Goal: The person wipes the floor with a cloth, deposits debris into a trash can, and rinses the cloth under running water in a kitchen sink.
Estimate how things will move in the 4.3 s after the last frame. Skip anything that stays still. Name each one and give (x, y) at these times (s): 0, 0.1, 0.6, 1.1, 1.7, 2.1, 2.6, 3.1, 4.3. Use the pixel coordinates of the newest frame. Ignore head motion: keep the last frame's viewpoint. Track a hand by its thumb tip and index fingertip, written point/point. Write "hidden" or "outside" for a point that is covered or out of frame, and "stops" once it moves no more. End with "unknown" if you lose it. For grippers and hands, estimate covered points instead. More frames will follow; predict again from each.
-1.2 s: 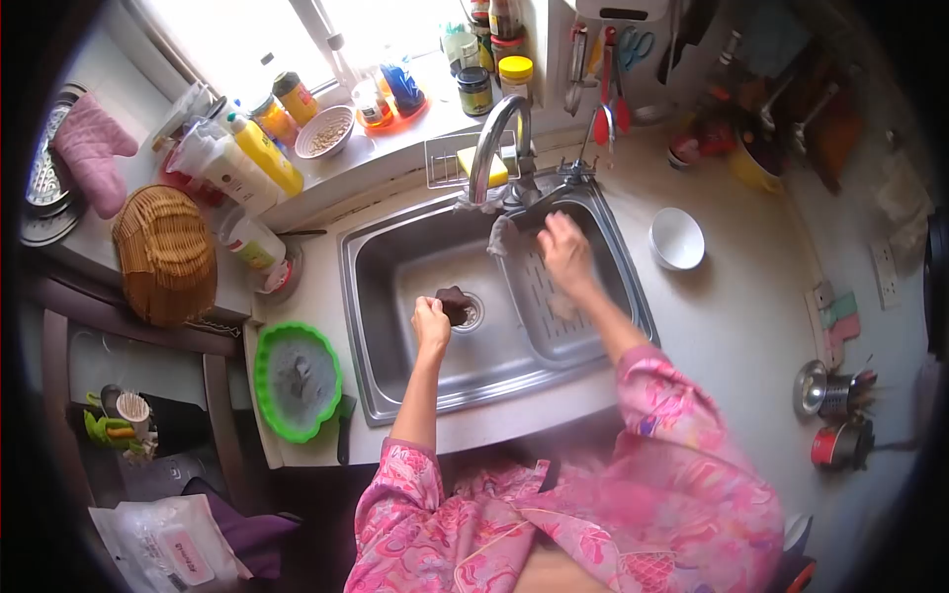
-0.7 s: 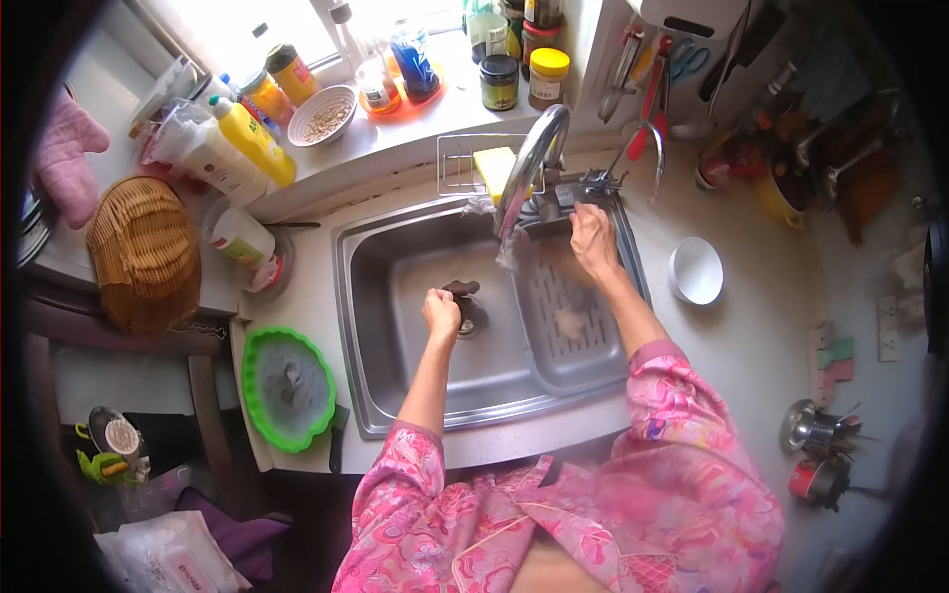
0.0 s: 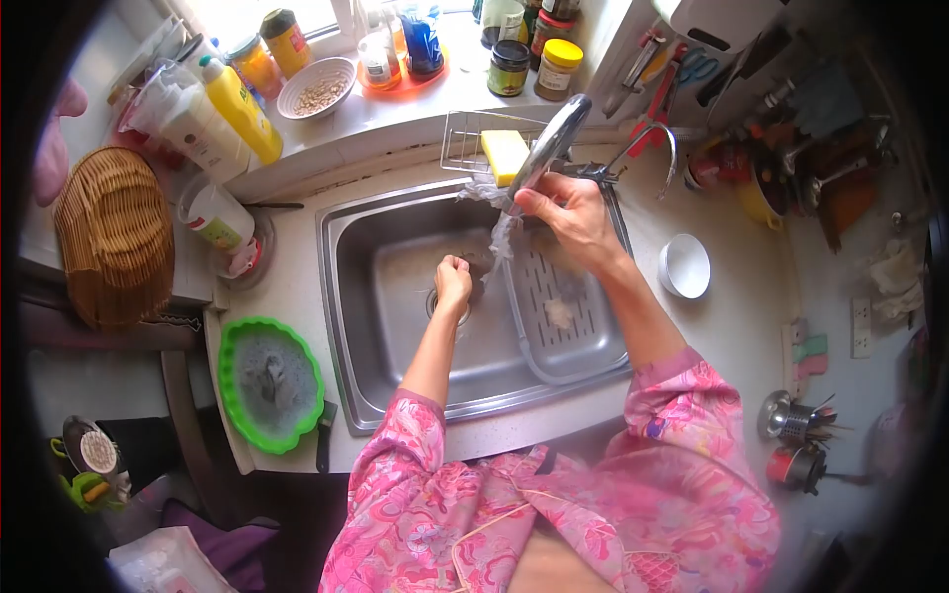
left hand: (462, 262)/(461, 268) (462, 256)/(462, 262) (449, 251)/(451, 259) (464, 246)/(467, 252) (428, 302)/(431, 298) (444, 308)/(448, 304) (447, 311)/(453, 307) (460, 274)/(470, 268) (454, 250)/(456, 249)
right hand: (520, 195)/(515, 194) (508, 189)/(504, 188) (505, 191)/(503, 189) (456, 266)/(472, 241) (483, 244)/(476, 231) (480, 233)/(480, 222) (482, 242)/(481, 228) (500, 248)/(493, 242) (469, 264)/(479, 238)

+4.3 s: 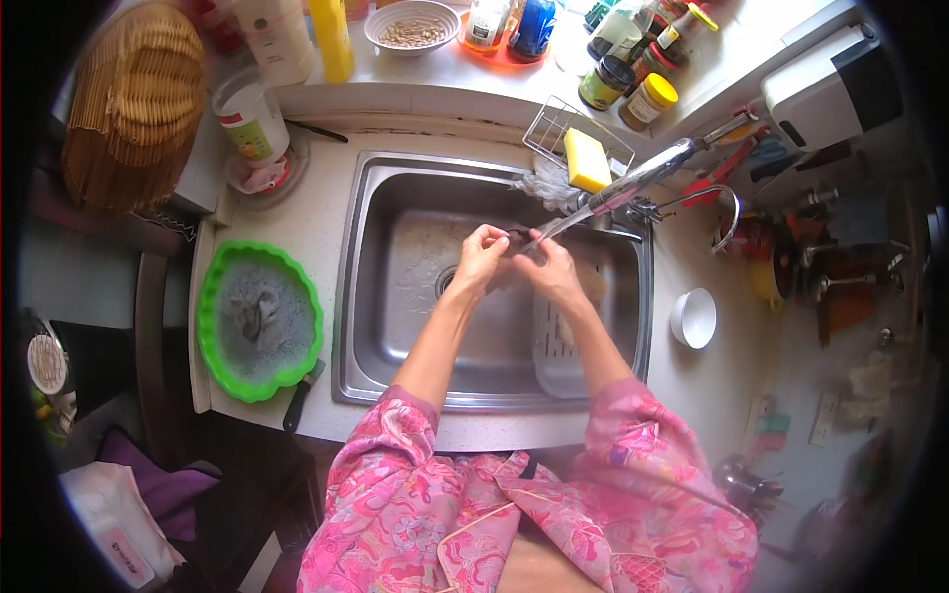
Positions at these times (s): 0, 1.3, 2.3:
left hand: (507, 238)/(508, 238) (455, 230)/(476, 223) (510, 258)/(519, 222)
right hand: (520, 257)/(532, 234) (559, 236)/(548, 239) (543, 245)/(531, 239)

